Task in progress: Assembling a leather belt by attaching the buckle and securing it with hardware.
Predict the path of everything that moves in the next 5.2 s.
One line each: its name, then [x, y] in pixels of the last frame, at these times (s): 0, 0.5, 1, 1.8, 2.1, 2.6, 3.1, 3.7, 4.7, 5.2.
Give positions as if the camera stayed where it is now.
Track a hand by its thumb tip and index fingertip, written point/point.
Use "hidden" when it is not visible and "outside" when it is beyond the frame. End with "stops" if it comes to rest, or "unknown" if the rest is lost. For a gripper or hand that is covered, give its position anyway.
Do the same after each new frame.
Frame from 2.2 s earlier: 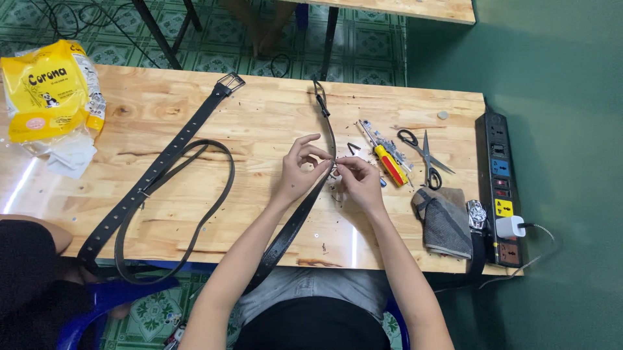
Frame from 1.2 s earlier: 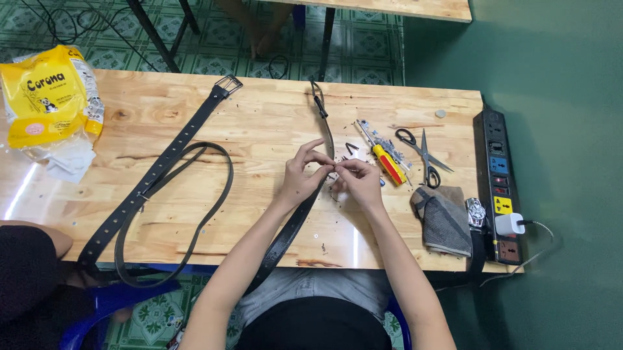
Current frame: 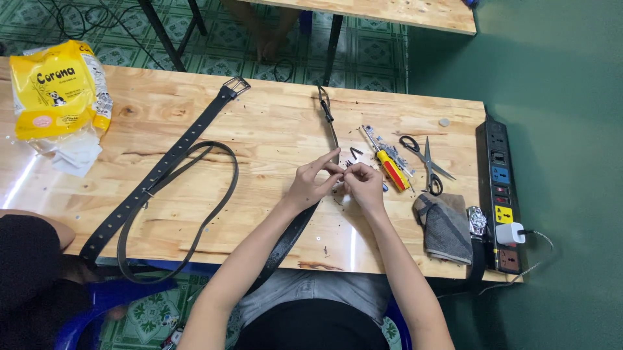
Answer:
left hand: [342, 174]/[343, 150] [339, 171]/[338, 147] [337, 168]/[333, 145] [333, 164]/[326, 141] [337, 167]/[330, 144] [337, 168]/[332, 145] [336, 169]/[333, 147] [335, 165]/[336, 156] [333, 167]/[334, 161] [334, 170]/[336, 162]
right hand: [346, 179]/[343, 174] [351, 176]/[343, 170] [347, 170]/[342, 165] [344, 167]/[345, 163] [341, 171]/[343, 168] [340, 173]/[341, 169] [337, 170]/[340, 171] [348, 167]/[345, 164] [338, 170]/[341, 166] [349, 164]/[345, 163]

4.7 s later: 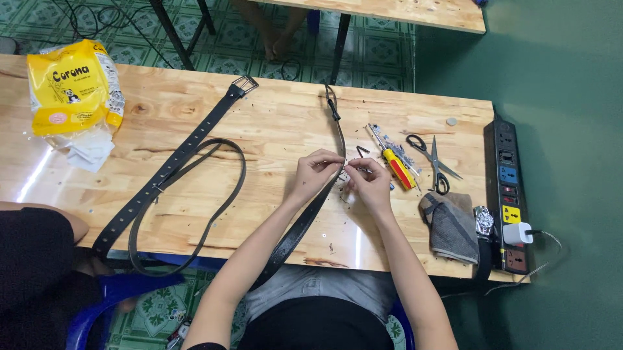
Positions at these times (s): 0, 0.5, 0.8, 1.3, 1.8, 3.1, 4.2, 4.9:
blue-handled cutting pliers: [392, 186] [392, 186] [392, 186] [392, 186] [392, 186] [363, 175] stops
right hand: [346, 168]/[349, 163] [357, 162]/[353, 161] [345, 167]/[347, 164] [360, 161]/[353, 163] [345, 166]/[346, 160] [361, 187]/[372, 179] [353, 178]/[356, 159] [354, 178]/[356, 162]

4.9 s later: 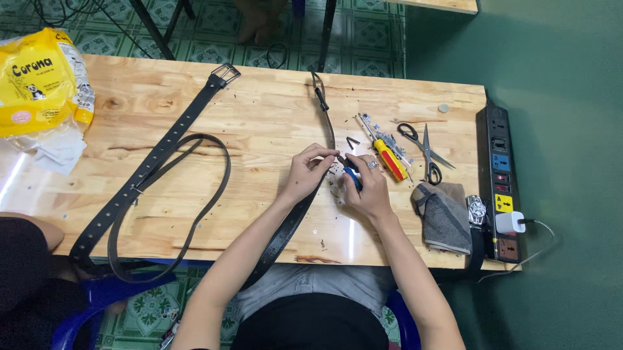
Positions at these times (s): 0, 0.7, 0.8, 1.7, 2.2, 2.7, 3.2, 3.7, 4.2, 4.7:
left hand: [335, 156]/[339, 150] [336, 157]/[339, 151] [336, 157]/[339, 151] [323, 152]/[332, 157] [321, 148]/[327, 139] [325, 150]/[332, 146] [326, 150]/[333, 147] [325, 151]/[333, 144] [325, 156]/[336, 150] [328, 158]/[338, 152]
right hand: [344, 173]/[346, 156] [344, 175]/[345, 160] [344, 175]/[346, 159] [341, 179]/[341, 165] [343, 178]/[343, 162] [345, 173]/[346, 154] [349, 170]/[346, 149] [351, 170]/[360, 143] [340, 173]/[341, 155] [344, 172]/[345, 156]

